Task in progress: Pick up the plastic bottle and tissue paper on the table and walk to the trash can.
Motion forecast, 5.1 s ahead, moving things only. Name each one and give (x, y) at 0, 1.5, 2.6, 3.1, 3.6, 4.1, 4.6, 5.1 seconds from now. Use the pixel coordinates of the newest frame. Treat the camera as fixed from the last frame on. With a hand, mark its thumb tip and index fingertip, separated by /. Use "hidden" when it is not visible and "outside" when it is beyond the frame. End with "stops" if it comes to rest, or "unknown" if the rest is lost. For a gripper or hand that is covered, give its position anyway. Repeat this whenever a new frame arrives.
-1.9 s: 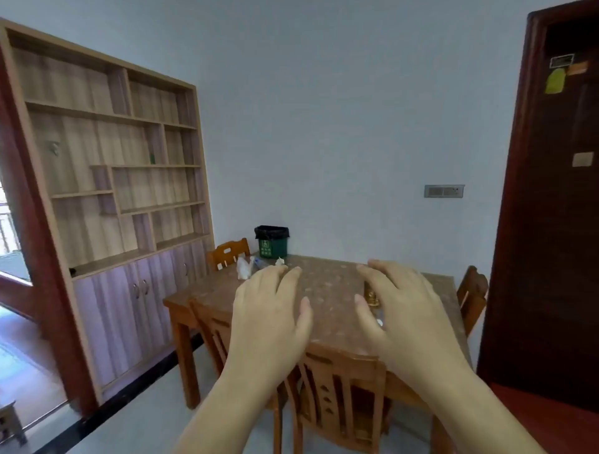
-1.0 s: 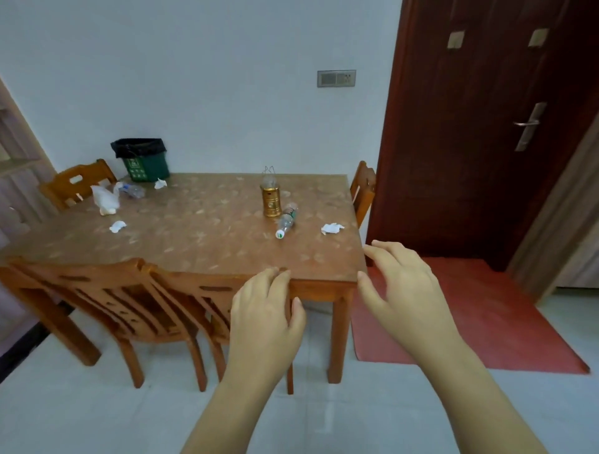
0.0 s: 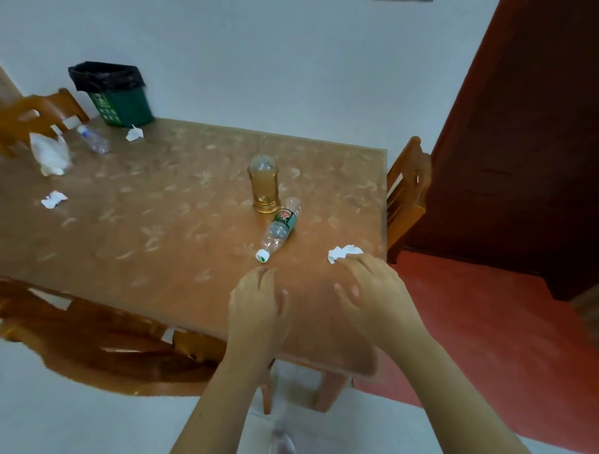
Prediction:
plastic bottle with green label: (280, 227) (281, 222) (261, 225) outside outside outside outside outside
crumpled white tissue: (344, 253) (337, 261) (308, 242) (157, 438) outside outside outside outside
left hand: (281, 289)/(273, 269) (271, 258)/(264, 256) (260, 264)/(248, 262) outside outside outside outside outside
right hand: (338, 285)/(340, 261) (337, 263)/(333, 257) (306, 245)/(302, 237) (146, 449)/(136, 444) outside outside outside outside

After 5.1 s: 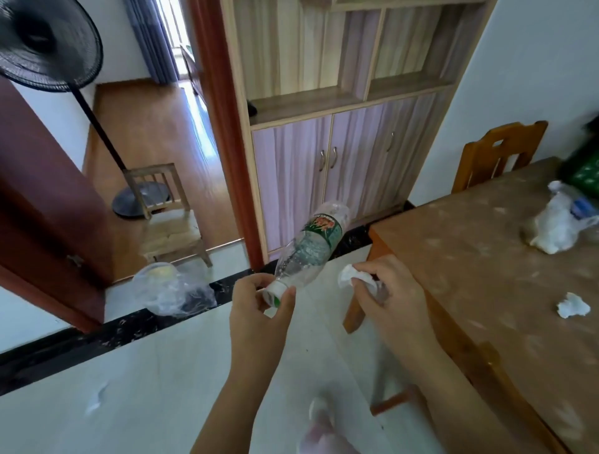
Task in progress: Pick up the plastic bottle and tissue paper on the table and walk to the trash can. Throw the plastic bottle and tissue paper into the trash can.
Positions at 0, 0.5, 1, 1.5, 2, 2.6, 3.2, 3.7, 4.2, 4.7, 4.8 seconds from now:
plastic bottle with green label: (312, 247) (340, 124) (361, 94) (404, 83) (486, 71) (569, 64) outside outside outside stops
crumpled white tissue: (360, 278) (373, 150) (377, 105) (412, 92) (495, 82) (563, 78) outside outside outside outside outside
left hand: (292, 287)/(277, 280) (319, 138)/(312, 131) (341, 101)/(337, 94) (381, 91)/(380, 79) (462, 73)/(465, 63) (541, 66)/(546, 57) outside outside outside outside outside
right hand: (354, 277)/(352, 281) (371, 145)/(369, 140) (375, 101)/(375, 97) (410, 90)/(411, 86) (494, 82)/(495, 79) (561, 81)/(563, 75) outside outside outside outside outside

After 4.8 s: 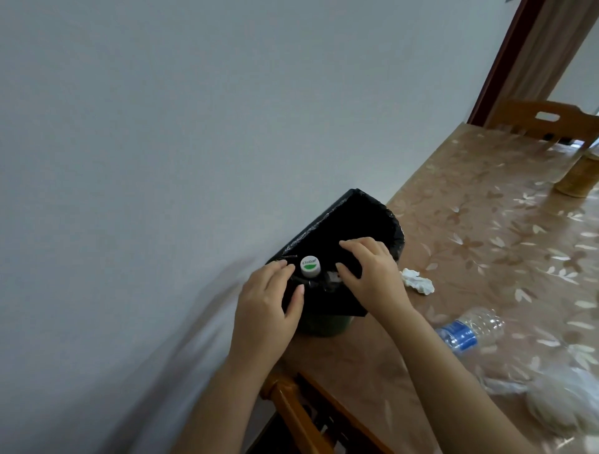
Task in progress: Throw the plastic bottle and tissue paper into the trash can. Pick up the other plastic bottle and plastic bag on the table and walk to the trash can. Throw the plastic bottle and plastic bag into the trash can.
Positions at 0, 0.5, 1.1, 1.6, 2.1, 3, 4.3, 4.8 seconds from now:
plastic bottle with blue label: (461, 335) (461, 335) (461, 335) (461, 335) (453, 328) (468, 315) (350, 261) (343, 276)
translucent white plastic bag: (563, 399) (563, 399) (563, 399) (563, 399) (541, 391) (521, 367) (435, 274) (407, 227)
left hand: (299, 288)/(292, 267) (371, 387)/(364, 351) (478, 388)/(473, 357) (465, 363)/(455, 339) (449, 363)/(434, 329) (482, 381)/(462, 329) (349, 268)/(338, 242) (328, 267)/(317, 244)
right hand: (339, 262)/(342, 240) (406, 382)/(409, 348) (547, 413)/(550, 381) (562, 391)/(566, 368) (560, 402)/(558, 384) (550, 356)/(556, 364) (459, 254)/(461, 253) (433, 193)/(434, 198)

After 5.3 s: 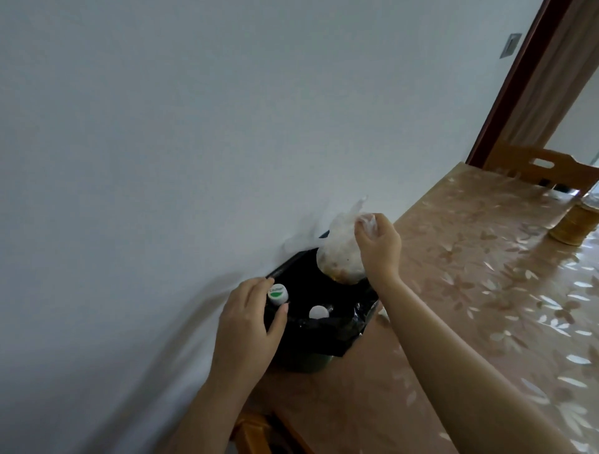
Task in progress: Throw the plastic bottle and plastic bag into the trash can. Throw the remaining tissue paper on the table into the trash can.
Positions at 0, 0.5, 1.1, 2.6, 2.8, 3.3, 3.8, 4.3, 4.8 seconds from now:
translucent white plastic bag: (343, 251) (332, 287) stops
small crumpled white tissue: outside outside outside outside outside outside (467, 362) (380, 287) (340, 299)
left hand: (281, 306)/(274, 282) (304, 316)/(294, 290) (436, 380)/(431, 351) outside/(570, 443) outside/(570, 441) (537, 447)/(517, 411) (413, 377)/(398, 343) (334, 330)/(331, 314) (333, 328)/(331, 318)
right hand: (359, 220)/(359, 232) (350, 261)/(353, 247) (473, 384)/(475, 360) outside outside (593, 434)/(594, 421) (458, 361)/(457, 347) (372, 286)/(369, 274) (338, 277)/(337, 259)

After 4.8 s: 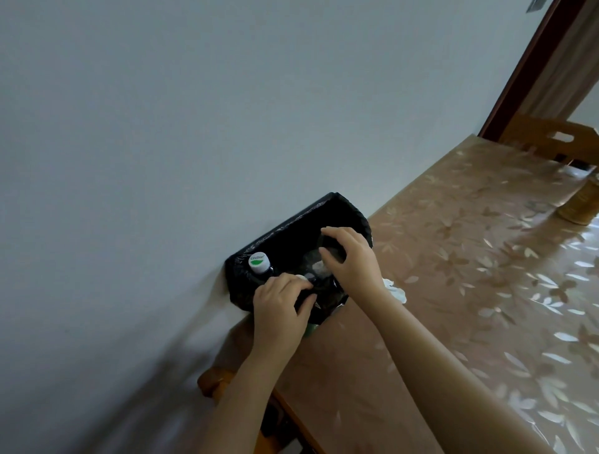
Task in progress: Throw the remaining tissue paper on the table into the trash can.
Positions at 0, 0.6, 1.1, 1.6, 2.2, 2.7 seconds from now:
crumpled white tissue: (395, 292) (395, 292) (390, 289) (387, 293) (396, 271) (339, 227)
left hand: (312, 297)/(311, 287) (385, 289)/(378, 275) (389, 327)/(380, 311) (383, 337)/(372, 319) (382, 315)/(370, 293) (311, 301)/(307, 283)
right hand: (321, 247)/(321, 229) (407, 289)/(407, 276) (395, 299)/(396, 287) (397, 308)/(398, 308) (418, 280)/(415, 279) (364, 236)/(361, 237)

